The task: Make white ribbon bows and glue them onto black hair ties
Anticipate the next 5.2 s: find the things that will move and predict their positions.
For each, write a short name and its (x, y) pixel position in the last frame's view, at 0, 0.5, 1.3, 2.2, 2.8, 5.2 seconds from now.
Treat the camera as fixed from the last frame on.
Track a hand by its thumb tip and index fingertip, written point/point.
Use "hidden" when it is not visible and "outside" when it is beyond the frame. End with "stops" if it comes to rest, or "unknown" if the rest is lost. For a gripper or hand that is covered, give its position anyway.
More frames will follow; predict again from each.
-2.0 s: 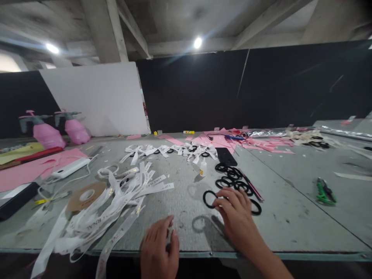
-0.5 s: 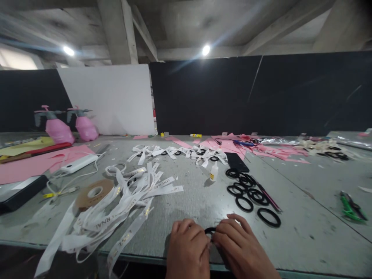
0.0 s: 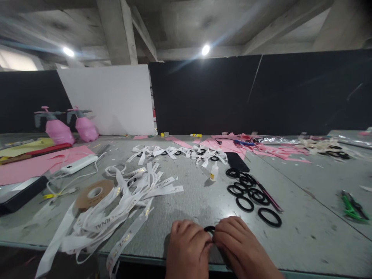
black hair tie: (210, 230) (210, 233) (211, 230) (208, 209) (213, 210) (213, 210)
white printed ribbon strip: (128, 235) (128, 235) (128, 235) (128, 235) (128, 235) (172, 213)
left hand: (207, 238)/(211, 245) (206, 241)/(212, 249) (208, 239)/(214, 243) (141, 226)/(141, 219) (136, 232)/(132, 222) (165, 226)/(167, 237)
right hand: (224, 240)/(217, 248) (225, 242)/(217, 249) (224, 237)/(216, 244) (218, 229)/(208, 217) (219, 227)/(213, 215) (178, 166)/(183, 158)

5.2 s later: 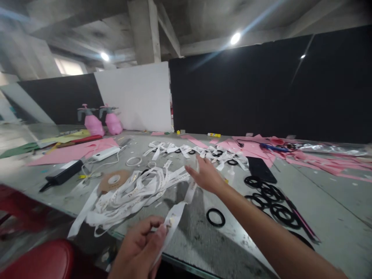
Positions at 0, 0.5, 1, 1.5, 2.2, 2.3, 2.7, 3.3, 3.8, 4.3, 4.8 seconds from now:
white printed ribbon strip: (177, 212) (193, 208) (190, 205) (191, 225) (191, 227) (191, 227) (190, 230) (190, 229) (188, 232) (194, 232) (180, 202)
left hand: (165, 225)/(167, 236) (196, 219)/(199, 233) (188, 216)/(190, 221) (190, 219)/(190, 228) (184, 213)/(188, 228) (188, 214)/(189, 228) (187, 218)/(194, 228) (192, 221)/(193, 229) (188, 219)/(188, 230) (201, 228)/(201, 233) (154, 223)/(152, 240)
right hand: (187, 166)/(194, 158) (189, 198)/(199, 216) (187, 210)/(190, 224) (186, 216)/(191, 234) (187, 216)/(184, 229) (187, 217)/(185, 229) (186, 222)/(186, 238) (187, 220)/(187, 235) (191, 207)/(195, 227) (190, 200)/(192, 212) (207, 179)/(210, 182)

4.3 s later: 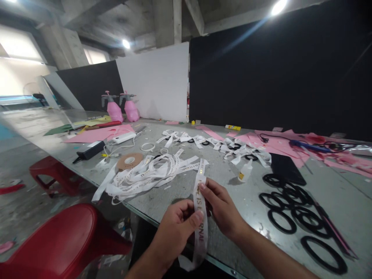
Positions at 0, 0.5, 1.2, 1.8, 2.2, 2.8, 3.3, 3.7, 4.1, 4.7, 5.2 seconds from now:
white printed ribbon strip: (200, 213) (188, 184) (175, 199) (181, 206) (182, 201) (185, 210) (191, 211) (179, 205) (179, 193) (201, 174) (196, 178)
left hand: (207, 210)/(207, 216) (162, 198)/(159, 212) (162, 201)/(164, 212) (173, 208)/(173, 222) (162, 202)/(165, 216) (187, 218)/(188, 225) (186, 235)/(202, 224) (181, 208)/(189, 213) (182, 192)/(186, 196) (200, 182)/(199, 172) (199, 183)/(198, 180)
right hand: (199, 183)/(200, 195) (219, 166)/(222, 171) (194, 198)/(194, 188) (190, 199)/(186, 201) (197, 193)/(195, 197) (192, 200)/(186, 198) (196, 198)/(184, 196) (189, 201)/(180, 203) (187, 203)/(184, 212) (204, 176)/(208, 194) (200, 182)/(198, 192)

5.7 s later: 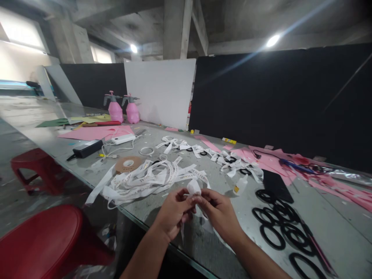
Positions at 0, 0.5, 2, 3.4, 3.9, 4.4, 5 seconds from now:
white printed ribbon strip: (194, 190) (198, 189) (200, 214) (193, 197) (204, 196) (197, 210) (195, 192)
left hand: (202, 198)/(197, 194) (198, 191)/(198, 199) (196, 218)/(196, 225) (195, 198)/(190, 205) (182, 193)/(180, 202) (193, 206)/(198, 210) (197, 193)/(189, 177)
right hand: (196, 197)/(193, 197) (202, 191)/(200, 183) (202, 204)/(197, 200) (196, 200)/(191, 205) (234, 186)/(231, 173) (198, 201)/(191, 194) (197, 198)/(194, 207)

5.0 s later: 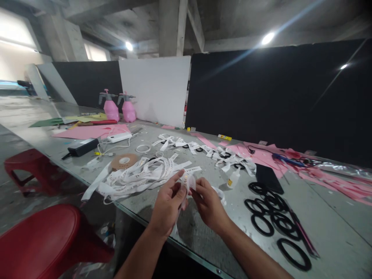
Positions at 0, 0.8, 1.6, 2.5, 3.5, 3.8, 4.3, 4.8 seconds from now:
white printed ribbon strip: (188, 184) (189, 186) (179, 186) (189, 187) (201, 219) (184, 189) (180, 189) (184, 190)
left hand: (189, 184)/(183, 171) (191, 190)/(192, 199) (182, 183)/(180, 189) (190, 189)/(192, 189) (204, 232)/(202, 237) (191, 198)/(187, 207) (185, 192)/(182, 191) (183, 195)/(187, 195)
right hand: (190, 190)/(187, 199) (191, 188)/(187, 192) (190, 199)/(187, 194) (187, 192)/(187, 202) stops

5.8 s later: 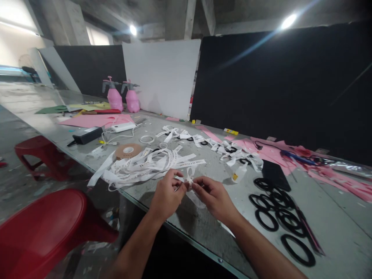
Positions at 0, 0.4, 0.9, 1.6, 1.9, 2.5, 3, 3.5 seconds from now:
white printed ribbon strip: (189, 183) (191, 184) (192, 185) (189, 186) (189, 185) (191, 184) (196, 182) (194, 172)
left hand: (187, 183)/(185, 179) (188, 186)/(193, 181) (193, 188)/(195, 180) (188, 184)/(188, 185) (185, 178)/(183, 181) (188, 174)/(183, 179) (193, 173)/(193, 178) (195, 167)/(191, 178)
right hand: (192, 183)/(190, 187) (192, 183)/(190, 183) (196, 181)/(199, 176) (196, 182)/(196, 177) (196, 182)/(197, 177) (197, 179)/(196, 181) (202, 176)/(204, 183) (200, 178)/(194, 177)

